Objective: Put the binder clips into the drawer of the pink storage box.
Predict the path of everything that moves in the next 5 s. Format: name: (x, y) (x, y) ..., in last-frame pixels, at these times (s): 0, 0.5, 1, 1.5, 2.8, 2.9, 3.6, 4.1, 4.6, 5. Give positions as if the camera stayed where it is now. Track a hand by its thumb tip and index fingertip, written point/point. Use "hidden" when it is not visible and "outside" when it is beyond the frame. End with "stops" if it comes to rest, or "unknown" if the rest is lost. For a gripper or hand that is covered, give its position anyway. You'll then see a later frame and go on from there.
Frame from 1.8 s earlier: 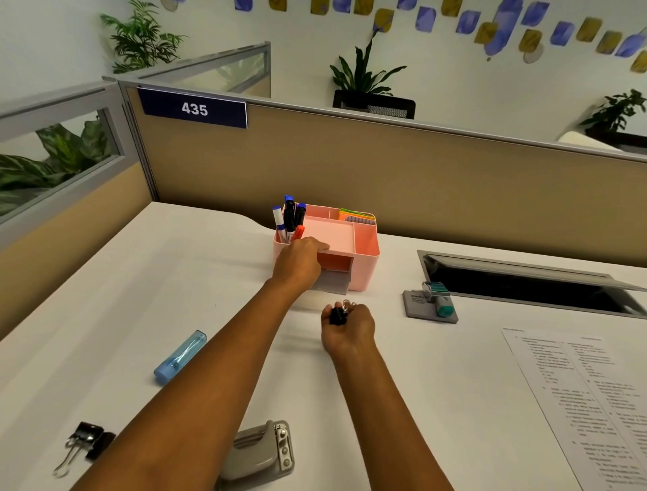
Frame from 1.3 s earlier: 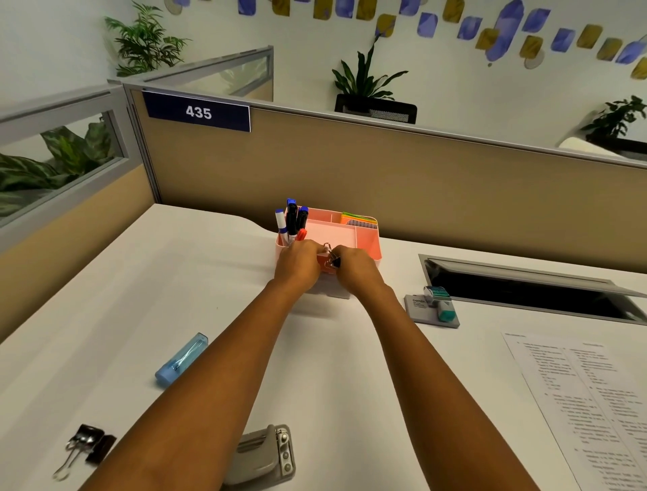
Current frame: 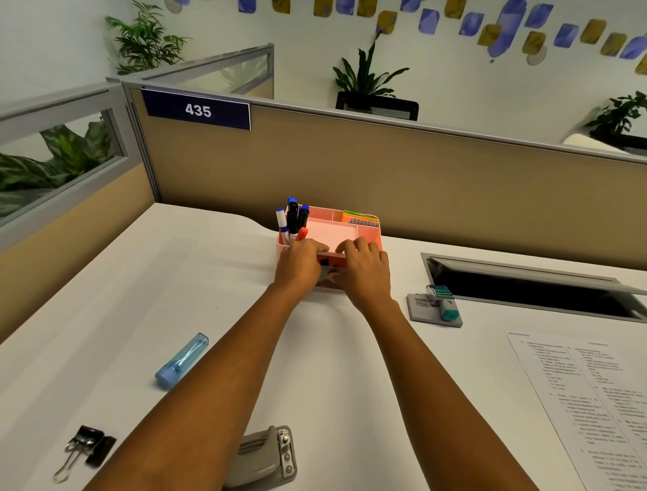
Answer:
bunch of large black binder clips: (89, 444) (89, 444) (89, 444) hidden (254, 359) (265, 357) (327, 319) (326, 303) (319, 319) (319, 326)
lower translucent gray drawer: hidden (327, 283) (327, 283) (327, 283) (327, 283) (327, 283) (327, 283) (335, 281) (333, 296) (331, 303)
left hand: (319, 260)/(321, 243) (314, 265)/(323, 240) (230, 330)/(244, 307) (144, 419)/(118, 387) (261, 346)/(272, 329) (274, 332)/(283, 322) (314, 271)/(311, 254) (319, 264)/(321, 242) (317, 269)/(322, 241) (317, 271)/(323, 241)
right hand: (329, 267)/(341, 243) (335, 267)/(345, 247) (265, 321)/(275, 300) (202, 423)/(205, 383) (264, 338)/(240, 342) unknown

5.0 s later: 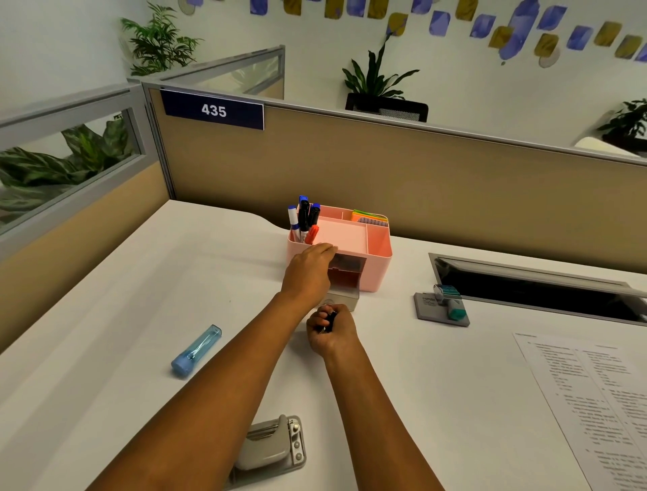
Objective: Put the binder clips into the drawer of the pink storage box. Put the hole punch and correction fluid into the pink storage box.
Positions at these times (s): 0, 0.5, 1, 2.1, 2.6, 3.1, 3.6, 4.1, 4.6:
bunch of large black binder clips: (329, 321) (356, 283) (335, 268) hidden hidden hidden hidden hidden hidden
lower translucent gray drawer: (341, 299) (333, 302) (333, 302) (335, 282) stops
gray metal hole punch: (267, 446) (267, 446) (267, 446) (267, 446) (267, 446) (267, 446) (259, 448) (270, 423) (313, 310)
left hand: (327, 268)/(333, 239) (334, 258)/(333, 244) (334, 253)/(332, 246) (330, 265)/(329, 241) (330, 266)/(331, 241) (288, 293)/(291, 276) (259, 333)/(272, 328) (268, 337)/(279, 340) (283, 299)/(295, 301)
right hand: (322, 308)/(326, 309) (358, 271)/(350, 269) (345, 252)/(343, 254) (340, 275)/(347, 241) (338, 279)/(347, 249) (283, 346)/(289, 326) (259, 468)/(254, 419) (295, 419)/(280, 401) (324, 317)/(320, 288)

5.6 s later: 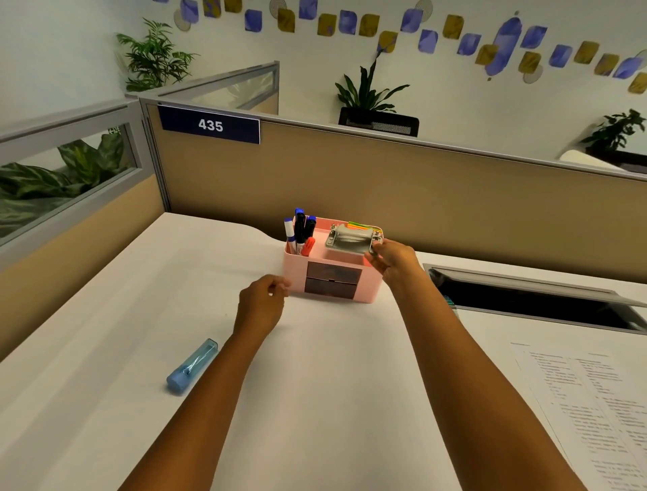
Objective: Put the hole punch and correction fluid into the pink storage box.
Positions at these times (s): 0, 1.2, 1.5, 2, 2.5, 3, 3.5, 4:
gray metal hole punch: (353, 239) (339, 243) stops
blue correction fluid pen: (192, 365) (206, 349) (236, 322) (305, 285) (341, 253) (388, 223) (372, 245) (366, 250)
left hand: (280, 281)/(285, 281) (198, 357)/(203, 340) (237, 329)/(238, 314) (308, 265)/(299, 255) (318, 246)/(317, 243) (340, 261)/(339, 246) (338, 272)/(335, 254) (335, 283)/(334, 262)
right hand: (368, 243)/(367, 241) (359, 246)/(363, 244) (360, 246)/(364, 242) (359, 236)/(361, 235) (342, 253)/(352, 242) (390, 219)/(396, 206) (365, 243)/(371, 238) (359, 246)/(367, 232)

